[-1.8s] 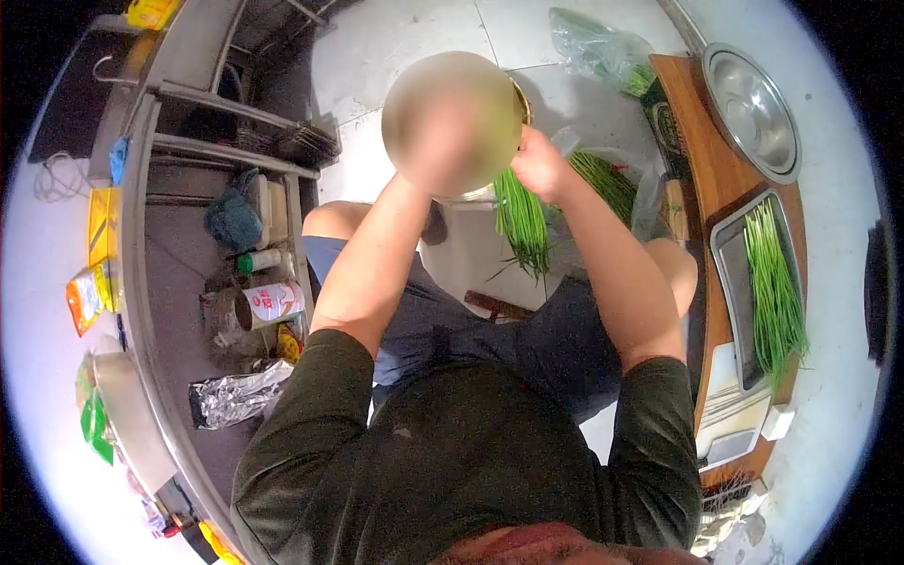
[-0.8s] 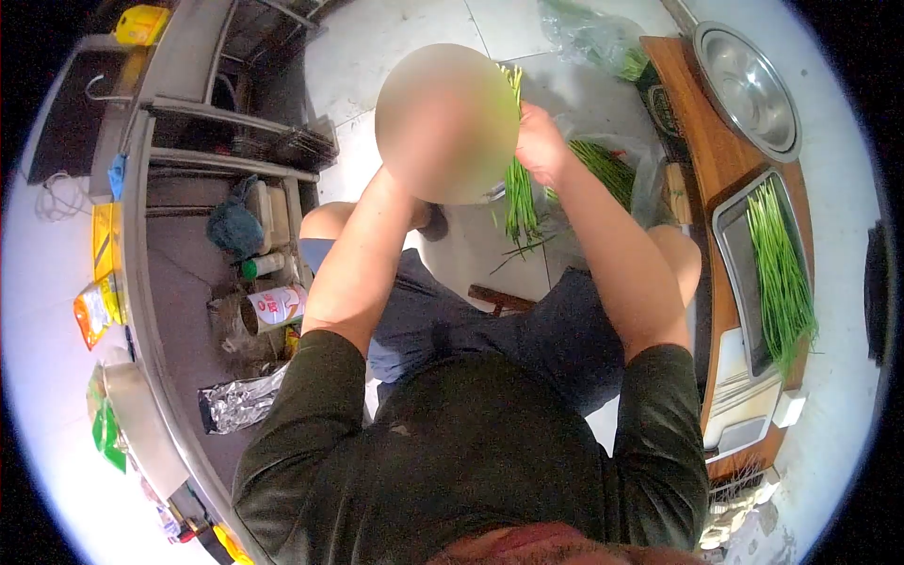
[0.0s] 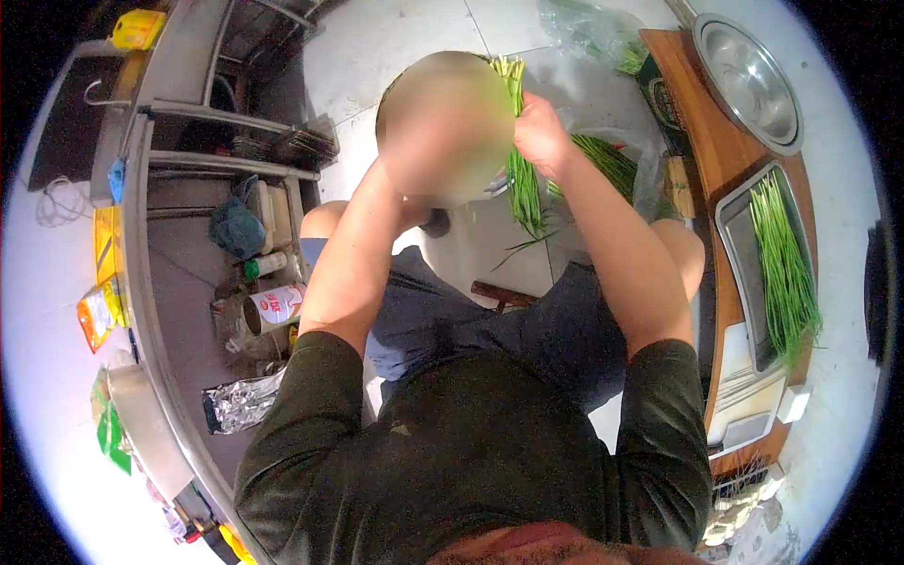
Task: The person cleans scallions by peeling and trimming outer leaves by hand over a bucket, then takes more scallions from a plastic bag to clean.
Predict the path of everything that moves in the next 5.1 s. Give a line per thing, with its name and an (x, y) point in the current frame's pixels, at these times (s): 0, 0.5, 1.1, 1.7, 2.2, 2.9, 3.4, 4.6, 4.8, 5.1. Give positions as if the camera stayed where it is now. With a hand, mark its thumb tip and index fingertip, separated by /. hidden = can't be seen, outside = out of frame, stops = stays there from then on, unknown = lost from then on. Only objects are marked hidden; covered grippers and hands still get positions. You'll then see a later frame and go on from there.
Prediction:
bunch of scallions: (518, 150) (516, 148) (516, 147) (512, 147) (517, 141) (518, 138) (540, 120) (576, 99) (568, 109) (555, 109)
left hand: (473, 123)/(476, 127) (468, 127)/(473, 131) (475, 134)/(476, 135) (473, 139)/(476, 145) (469, 133)/(471, 136) (467, 132)/(471, 132) (445, 152)/(439, 135) (436, 140)/(434, 135) (434, 126)/(427, 118) (452, 91)/(443, 86)
right hand: (482, 116)/(486, 110) (484, 121)/(488, 113) (488, 119)/(488, 114) (484, 119)/(484, 119) (485, 113)/(486, 111) (487, 106)/(489, 108) (524, 75)/(523, 83) (569, 61)/(570, 62) (556, 68)/(558, 70) (538, 73)/(538, 72)

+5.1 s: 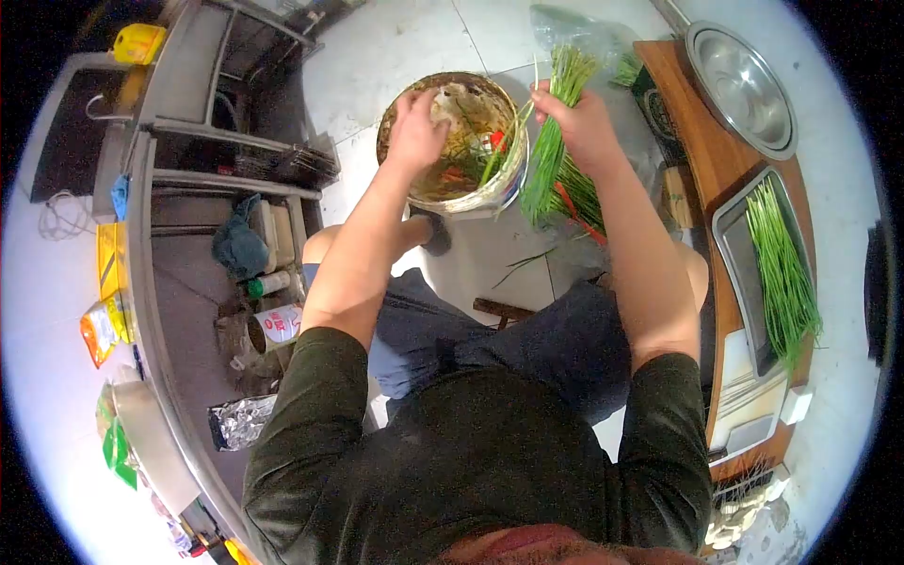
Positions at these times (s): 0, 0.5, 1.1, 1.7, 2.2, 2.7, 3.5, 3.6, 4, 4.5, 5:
bunch of scallions: (552, 130) (536, 155) (536, 169) (534, 170) (537, 163) (535, 164) (535, 165) (535, 167) (531, 168) stops
left hand: (452, 114)/(442, 108) (487, 125)/(490, 119) (496, 133)/(495, 117) (486, 129)/(486, 106) (474, 125)/(481, 110) (480, 139)/(479, 115) (456, 122)/(468, 114) (454, 121)/(456, 122) (447, 130)/(439, 142) (480, 131)/(483, 136) (455, 126)/(461, 106)
right hand: (535, 95)/(535, 94) (517, 118)/(505, 113) (506, 133)/(499, 126) (501, 135)/(496, 126) (497, 138)/(496, 123) (497, 139)/(495, 122) (499, 143)/(498, 124) (498, 140)/(496, 122) (498, 143)/(494, 131) (494, 146)/(493, 147) (495, 149)/(490, 139)

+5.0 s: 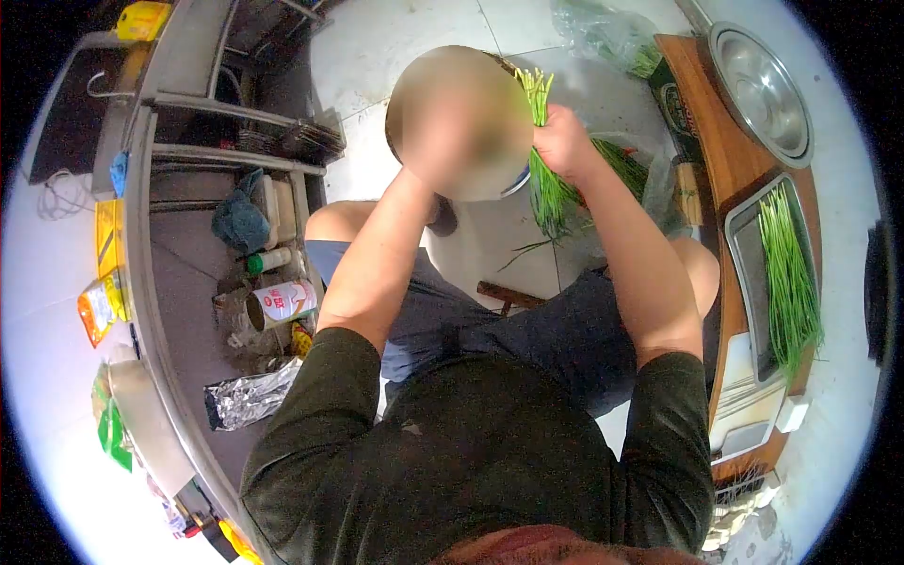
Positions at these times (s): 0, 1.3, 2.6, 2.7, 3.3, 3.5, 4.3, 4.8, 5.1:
left hand: (473, 103)/(479, 83) (459, 98)/(455, 84) (471, 113)/(474, 95) (475, 115)/(478, 96) (471, 126)/(471, 102) (472, 119)/(470, 100) (478, 134)/(474, 116) (489, 119)/(492, 126) (444, 95)/(454, 104)
right hand: (511, 130)/(506, 120) (512, 132)/(512, 130) (511, 134)/(511, 137) (511, 134)/(511, 137) (507, 138)/(509, 141) (509, 137)/(508, 137) stops

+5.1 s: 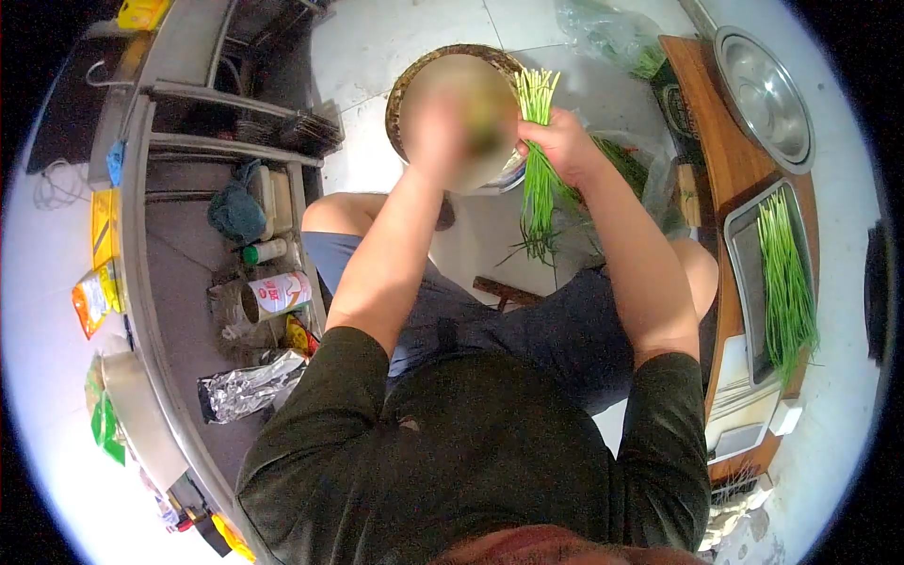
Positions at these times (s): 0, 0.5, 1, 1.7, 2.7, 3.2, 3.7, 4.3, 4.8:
few scallion stalks: hidden hidden (481, 203) (486, 204) (475, 206) (489, 185) (471, 190) (468, 200) (470, 201)
left hand: (447, 88)/(457, 98) (478, 107)/(489, 96) (494, 119)/(502, 115) (484, 108)/(495, 98) (480, 106)/(485, 112) (459, 99)/(459, 90) (489, 131)/(493, 119) (488, 127)/(490, 112) (479, 117)/(481, 118)
right hand: (514, 126)/(509, 126) (513, 132)/(499, 122) (516, 131)/(501, 119) (524, 114)/(516, 109) (504, 124)/(505, 120) (503, 130)/(507, 131) (505, 134)/(504, 135) stops

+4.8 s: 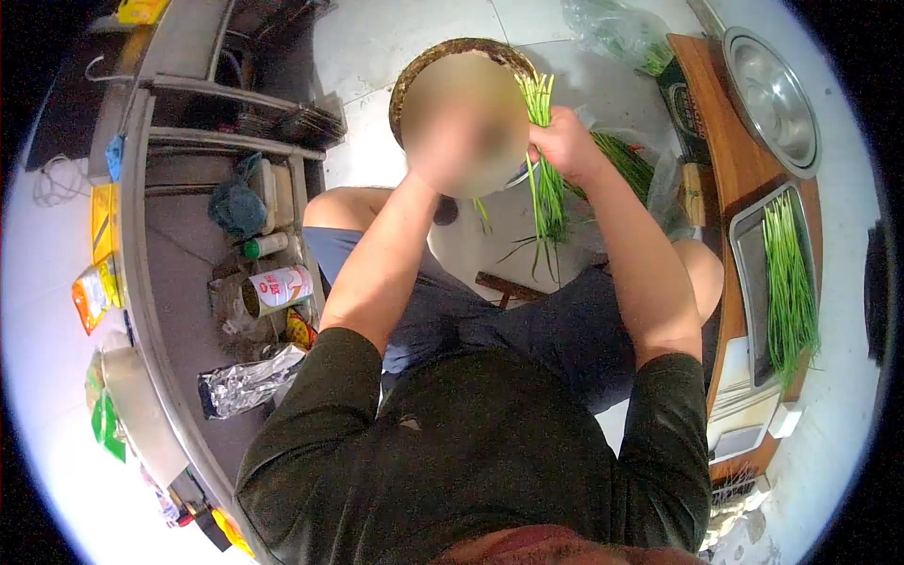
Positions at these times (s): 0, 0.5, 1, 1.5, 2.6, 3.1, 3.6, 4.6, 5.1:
few scallion stalks: (476, 198) (480, 194) (493, 207) (500, 197) (480, 187) (453, 178) (477, 180) (460, 183) (470, 182)
left hand: (486, 112)/(488, 113) (493, 108)/(492, 118) (481, 126)/(493, 113) (491, 123)/(499, 110) (466, 98)/(470, 105) (472, 108)/(468, 114) (493, 114)/(490, 122) (462, 100)/(468, 110) (489, 112)/(486, 119)

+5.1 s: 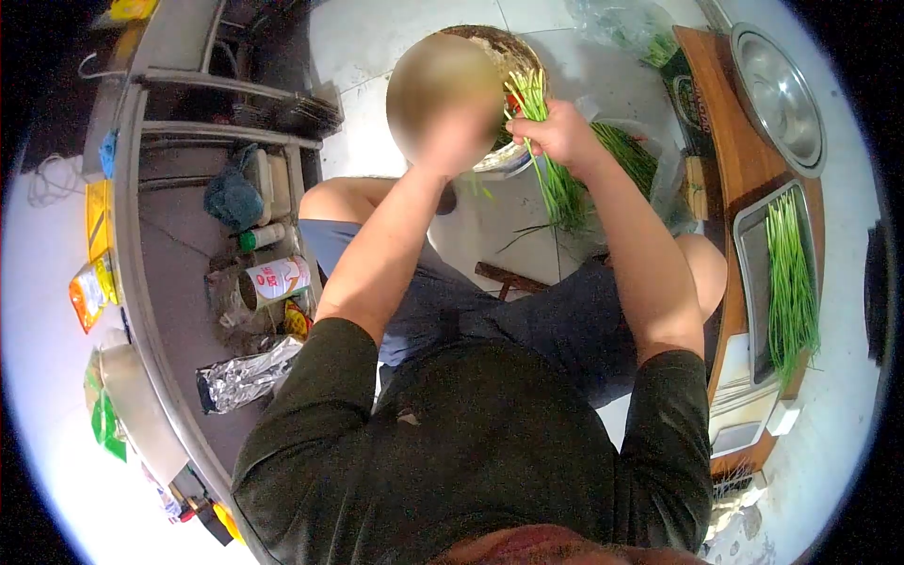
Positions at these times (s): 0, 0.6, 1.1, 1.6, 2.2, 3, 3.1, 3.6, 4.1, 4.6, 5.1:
bunch of scallions: (547, 150) (543, 157) (540, 144) (567, 104) (551, 141) (549, 144) (550, 145) (543, 152) stops
few scallion stalks: (470, 172) (484, 145) (466, 146) (466, 158) (500, 164) (465, 161) (468, 162) (475, 164) (484, 163) (472, 138) (460, 148)
left hand: (490, 102)/(488, 109) (514, 98)/(511, 114) (481, 83)/(474, 99) (474, 98)/(475, 73) (501, 96)/(510, 83) (489, 91)/(486, 95) (482, 81)/(476, 86) (505, 105)/(506, 106) (501, 99)/(499, 107) (476, 76)/(474, 88) (461, 85)/(483, 96)
right hand: (512, 129)/(517, 131) (508, 135)/(506, 128) (526, 103)/(517, 105) (542, 93)/(550, 97) (519, 104)/(518, 108) (516, 116)/(520, 110) (516, 117)/(521, 111) (514, 120)/(510, 115) (513, 118)/(515, 122) stops

